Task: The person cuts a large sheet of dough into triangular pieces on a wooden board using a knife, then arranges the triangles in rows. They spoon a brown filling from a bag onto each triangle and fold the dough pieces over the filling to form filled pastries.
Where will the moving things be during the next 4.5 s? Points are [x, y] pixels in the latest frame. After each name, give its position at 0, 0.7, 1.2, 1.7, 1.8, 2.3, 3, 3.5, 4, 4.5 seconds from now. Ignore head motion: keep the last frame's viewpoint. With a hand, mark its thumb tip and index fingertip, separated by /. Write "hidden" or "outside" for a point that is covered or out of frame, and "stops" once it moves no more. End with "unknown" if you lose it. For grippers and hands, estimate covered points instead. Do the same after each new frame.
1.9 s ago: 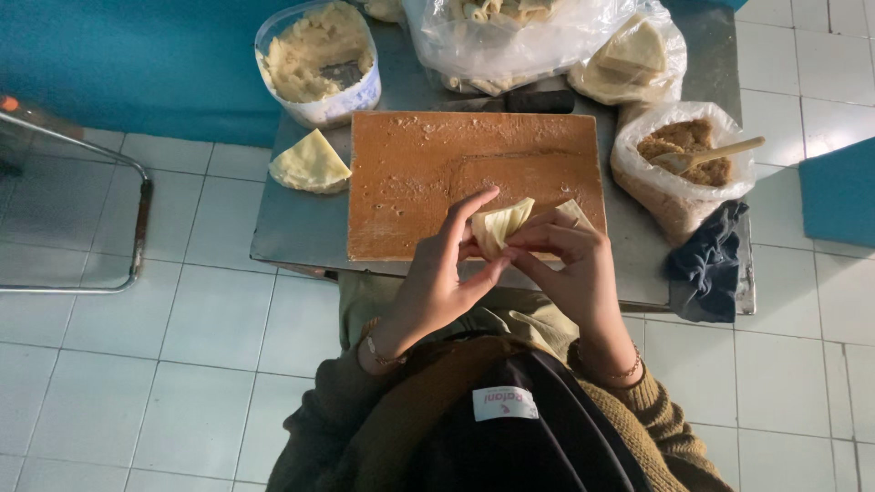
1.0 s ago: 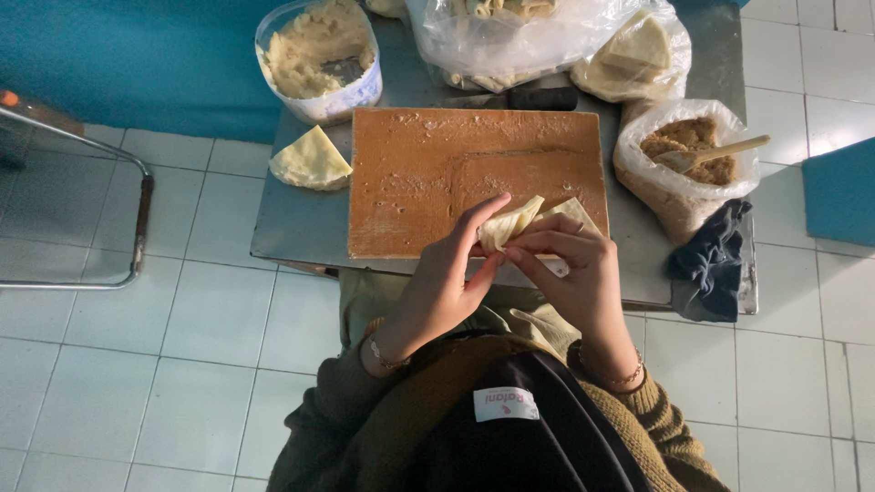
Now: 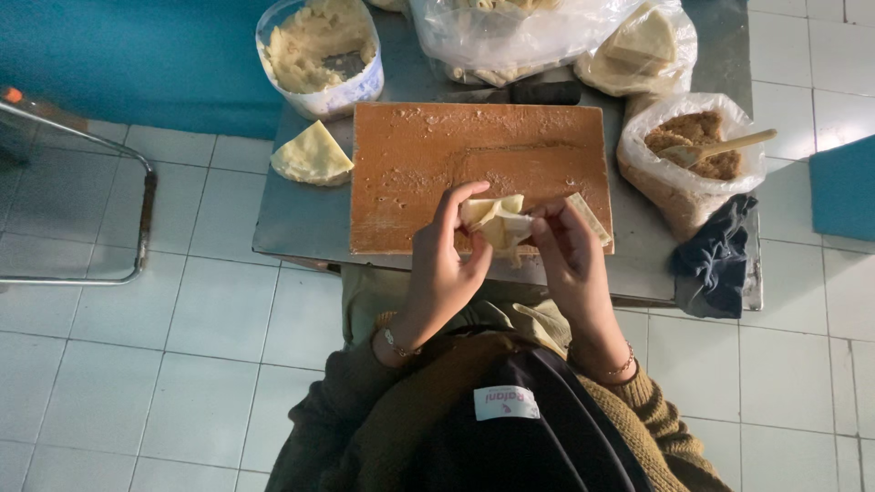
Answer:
small stack of dough triangles: [488, 213] [461, 214] [410, 183] [460, 192] [465, 195] [474, 201] [459, 212] [429, 203] [313, 193] [324, 191]
dough triangle: [511, 230] [565, 203] [492, 199] [497, 218] [497, 218] [497, 218] [497, 218] [497, 218] [497, 218] [471, 218]
dough triangle: hidden hidden hidden hidden hidden hidden [486, 211] [545, 184] [405, 190] [401, 209]
left hand: [485, 235]/[484, 182] [441, 219]/[427, 171] [401, 198]/[372, 159] [456, 219]/[441, 176] [462, 217]/[453, 177] [470, 223]/[475, 185] [474, 228]/[460, 195] [419, 221]/[390, 188] [293, 216]/[258, 199] [309, 213]/[270, 190]
right hand: [538, 222]/[532, 217] [610, 197]/[590, 182] [487, 230]/[492, 224] [476, 230]/[486, 205] [475, 228]/[484, 204] [481, 230]/[495, 211] [506, 213]/[499, 215] [590, 178]/[575, 171] [410, 222]/[405, 215] [460, 212]/[458, 200]

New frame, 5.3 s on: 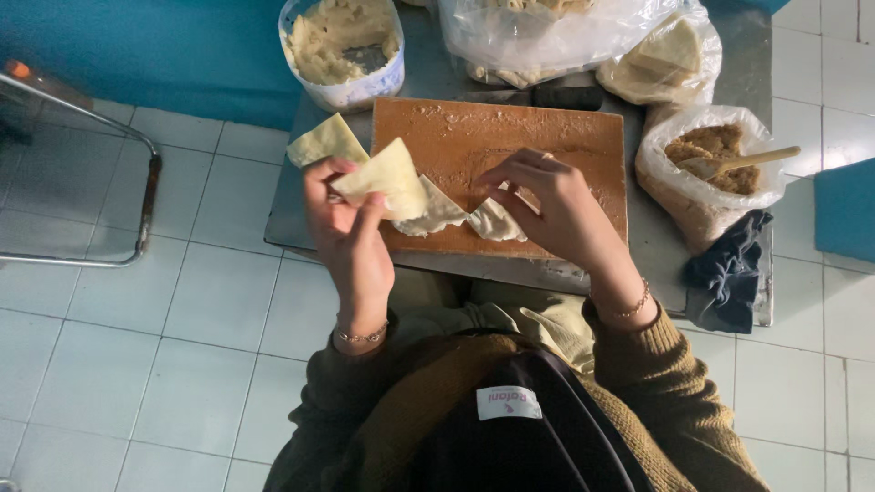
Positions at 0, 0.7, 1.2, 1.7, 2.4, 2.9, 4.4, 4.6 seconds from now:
small stack of dough triangles: [386, 182] [468, 207] [422, 209] [368, 185] [453, 185] [460, 196] [394, 193] [408, 192]
dough triangle: hidden [493, 207] [517, 184] [419, 136] [426, 143] stops
dough triangle: hidden hidden hidden hidden hidden hidden [550, 86] [496, 138]
left hand: [383, 197]/[349, 167] [484, 236]/[475, 185] [416, 215]/[393, 171] [364, 196]/[324, 157] [452, 207]/[430, 154] [472, 219]/[450, 174] [384, 198]/[358, 188] [397, 200]/[371, 187]
right hand: [493, 197]/[485, 181] [510, 208]/[513, 201] [550, 157]/[535, 157] [416, 153]/[422, 146] [468, 219]/[478, 193] [495, 219]/[488, 210] [555, 117]/[553, 113] [502, 161]/[504, 158]

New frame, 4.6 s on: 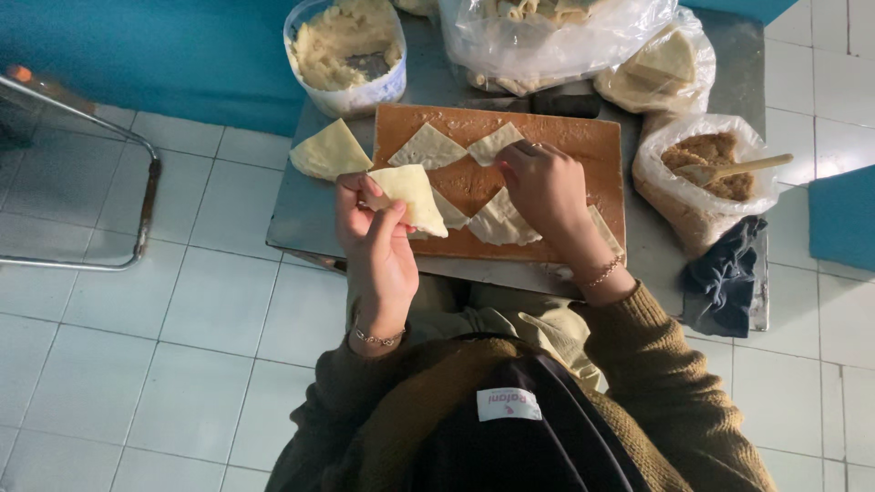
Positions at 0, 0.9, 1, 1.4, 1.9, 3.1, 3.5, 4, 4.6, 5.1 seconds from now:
small stack of dough triangles: [409, 197] [474, 210] [476, 201] [430, 199] [338, 154] stops
dough triangle: hidden [527, 200] [552, 187] [580, 145] [564, 171] [570, 176] stops
plastic tub of pale paste: [346, 55] [346, 55] [346, 55] [346, 55] [346, 55] [346, 55] [349, 49] [376, 39] [383, 33] [389, 35]
left hand: [398, 204]/[372, 192] [455, 215]/[435, 184] [445, 212]/[424, 184] [422, 206]/[400, 178] [330, 166]/[311, 146] [353, 115]/outside [352, 112]/outside [362, 113]/[362, 21] [371, 112]/[373, 16] [375, 111]/[383, 26]
right hand: [501, 167]/[503, 164] [548, 190]/[536, 190] [583, 183]/[572, 183] [587, 157]/[585, 159] [549, 192]/[556, 178] [644, 143]/[648, 104] [601, 156]/[611, 103] [498, 92]/[473, 59] [407, 77]/[382, 29] [411, 79]/[386, 30]

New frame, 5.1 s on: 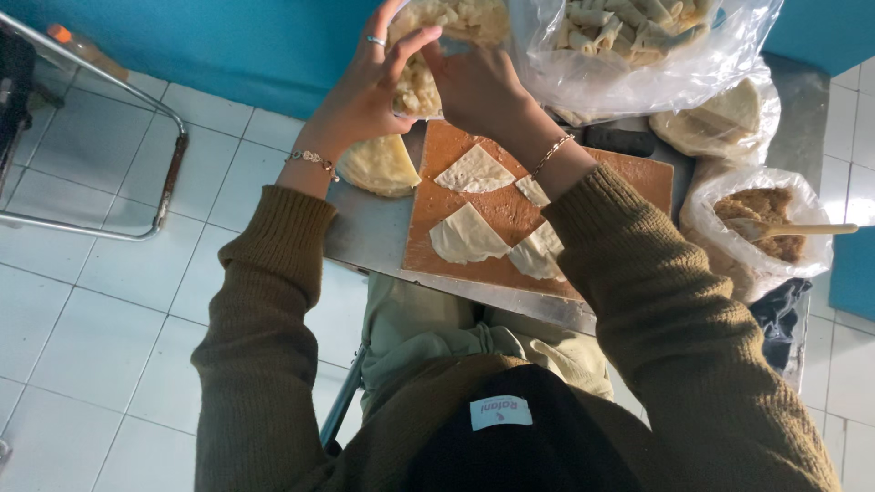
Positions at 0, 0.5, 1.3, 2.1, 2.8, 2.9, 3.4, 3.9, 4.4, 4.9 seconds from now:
plastic tub of pale paste: [446, 48] [445, 53] [434, 63] stops
left hand: [414, 117]/[438, 35] [420, 116]/outside [448, 252]/[449, 233] [458, 272]/[463, 236] [460, 276]/[465, 237] [464, 278]/[463, 237] [524, 291]/[538, 250] [524, 291]/[536, 252] [524, 292]/[529, 260] [528, 295]/[537, 253]
right hand: [454, 88]/[435, 36] [515, 83]/[521, 60] [486, 256]/[470, 218] [482, 241]/[457, 211] [530, 223]/[503, 197] [571, 227]/[550, 197] [580, 247]/[572, 215] [571, 259]/[547, 224] [552, 268]/[543, 247] [621, 262]/[599, 223]

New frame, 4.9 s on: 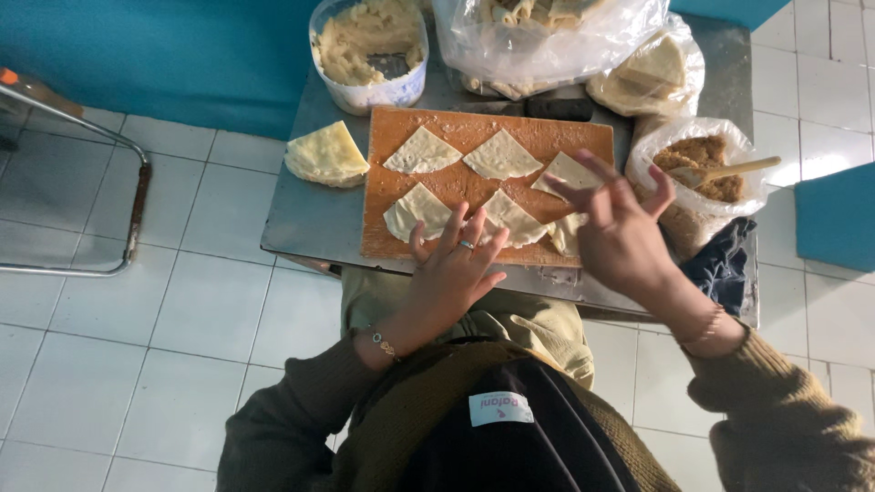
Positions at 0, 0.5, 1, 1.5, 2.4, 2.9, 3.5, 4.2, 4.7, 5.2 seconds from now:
left hand: [502, 274]/[503, 232] [562, 290]/[572, 251] [558, 293]/[576, 248] [559, 294]/[578, 248] [560, 237]/[554, 190] [559, 235]/[557, 190] [556, 232]/[553, 189] [507, 203]/[504, 171] stops
right hand: [585, 231]/[558, 195] [614, 248]/[630, 212] [615, 258]/[586, 227] [599, 256]/[591, 252] [592, 199]/[567, 155] [567, 212]/[564, 189] [599, 169]/[576, 134] [535, 174]/[506, 132] [528, 174]/[501, 142] [537, 179]/[528, 158]

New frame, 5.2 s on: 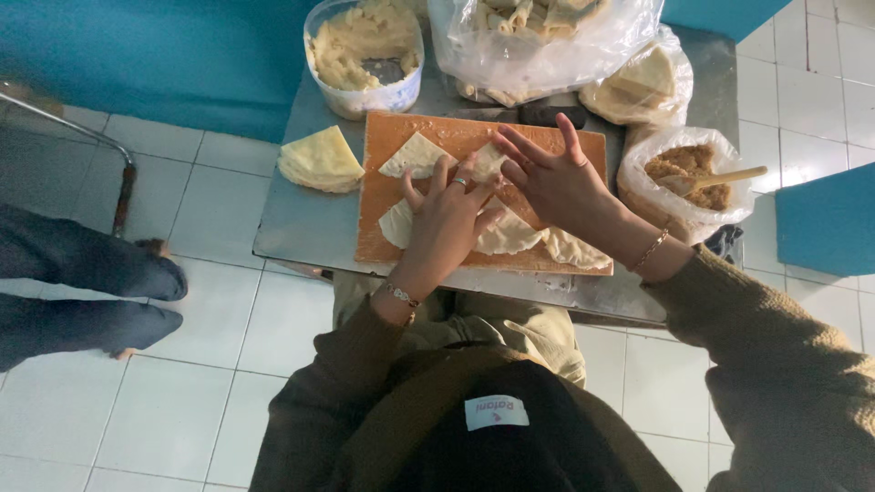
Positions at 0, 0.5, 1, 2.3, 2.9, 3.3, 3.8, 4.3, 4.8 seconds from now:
left hand: [500, 211]/[497, 179] [441, 208]/[438, 182] [436, 211]/[434, 186] [437, 204]/[436, 184] [439, 206]/[438, 185] [436, 203]/[435, 183] [426, 203]/[417, 184] stops
right hand: [529, 185]/[520, 164] [475, 150]/[459, 106] [462, 171]/[432, 132] [478, 128]/[438, 95] [462, 119]/[428, 94] [538, 136]/[546, 87] [752, 194]/[773, 193] [703, 183]/[699, 187] [773, 178]/[762, 183]

